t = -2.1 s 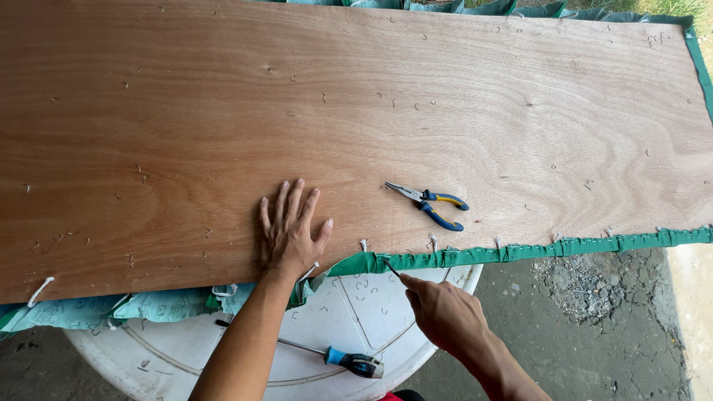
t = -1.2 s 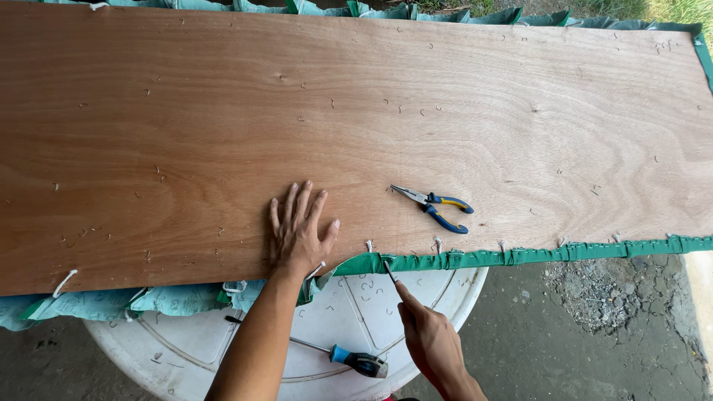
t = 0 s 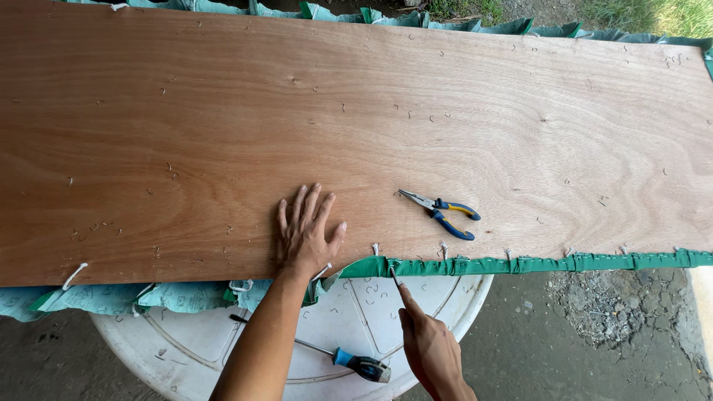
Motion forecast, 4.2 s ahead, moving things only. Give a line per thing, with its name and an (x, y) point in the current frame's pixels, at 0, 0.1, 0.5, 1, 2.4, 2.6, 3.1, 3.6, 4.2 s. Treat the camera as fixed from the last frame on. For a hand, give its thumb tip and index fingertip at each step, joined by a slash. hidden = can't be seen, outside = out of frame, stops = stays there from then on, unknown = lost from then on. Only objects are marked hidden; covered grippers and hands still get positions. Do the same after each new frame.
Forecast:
small screwdriver with yellow and black handle: (401, 292) (399, 292) (385, 307) (396, 298) (392, 293) (395, 294) (383, 305) (389, 291) (384, 290)
right hand: (405, 315)/(407, 290) (397, 308)/(401, 291) (396, 309)/(378, 318) (393, 320)/(400, 297) (381, 318)/(393, 285) (392, 315)/(399, 292) (383, 311)/(390, 295) (386, 312)/(393, 288) (375, 312)/(385, 281)

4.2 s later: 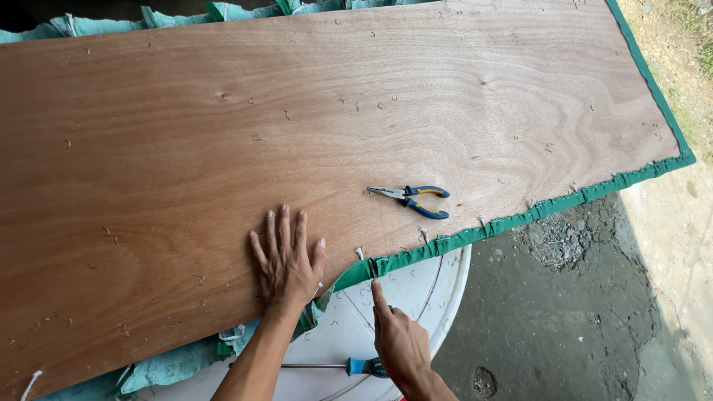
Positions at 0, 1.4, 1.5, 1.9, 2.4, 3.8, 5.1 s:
small screwdriver with yellow and black handle: (377, 288) (415, 297) (414, 294) (420, 275) (404, 247) (400, 293) (359, 207)
left hand: (323, 243)/(301, 210) (371, 286)/(358, 294) (372, 292)/(362, 300) (379, 282)/(368, 274) (375, 282)/(367, 283) (373, 309)/(368, 308) (381, 313)/(377, 292)
right hand: (374, 313)/(375, 279) (411, 305)/(416, 292) (410, 303)/(415, 290) (424, 285)/(423, 271) (410, 242)/(407, 242) (396, 300)/(400, 292) (402, 226)/(407, 191)

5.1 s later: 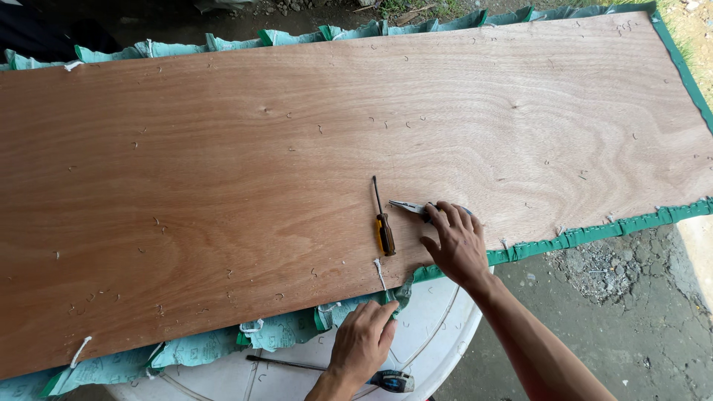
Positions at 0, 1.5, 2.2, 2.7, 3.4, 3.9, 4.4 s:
small screwdriver with yellow and black handle: (382, 219) (329, 196) (329, 197) (329, 201) (388, 302) (425, 314) (408, 333)
needle-nose pliers with blue and yellow handles: (430, 214) (412, 324) (398, 312) (400, 329) (429, 230) stops
left hand: (396, 325)/(394, 304) (343, 225)/(336, 206) (343, 226)/(336, 208) (333, 222)/(335, 210) (406, 354)/(395, 323) (368, 304)/(364, 280) (380, 334)/(388, 331)
right hand: (423, 240)/(430, 206) (409, 342)/(411, 331) (398, 325)/(380, 321) (395, 356)/(385, 339) (398, 319)/(391, 304) (431, 332)/(438, 314) (417, 342)/(412, 322)

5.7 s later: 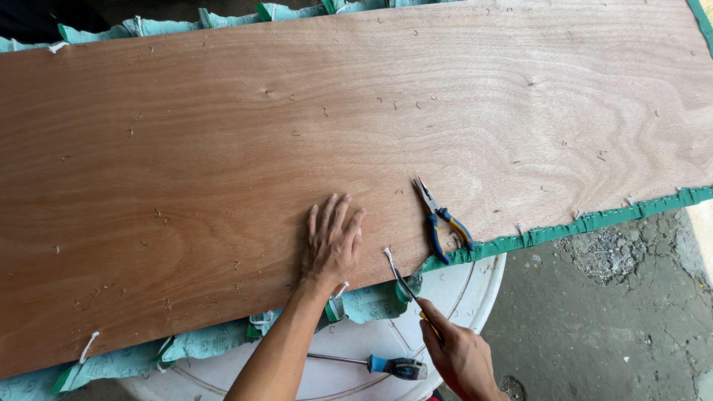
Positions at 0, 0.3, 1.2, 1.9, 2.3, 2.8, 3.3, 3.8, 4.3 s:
small screwdriver with yellow and black handle: (421, 309) (412, 302) (412, 301) (412, 302) (417, 308) (411, 304) (400, 290) (425, 308) (383, 191)
right hand: (424, 328)/(422, 297) (412, 321)/(412, 286) (416, 316)/(414, 290) (412, 316)/(412, 291) (419, 324)/(416, 293) (411, 318)/(410, 284) (398, 306)/(400, 273) (428, 313)/(430, 307) (423, 235)/(449, 205)

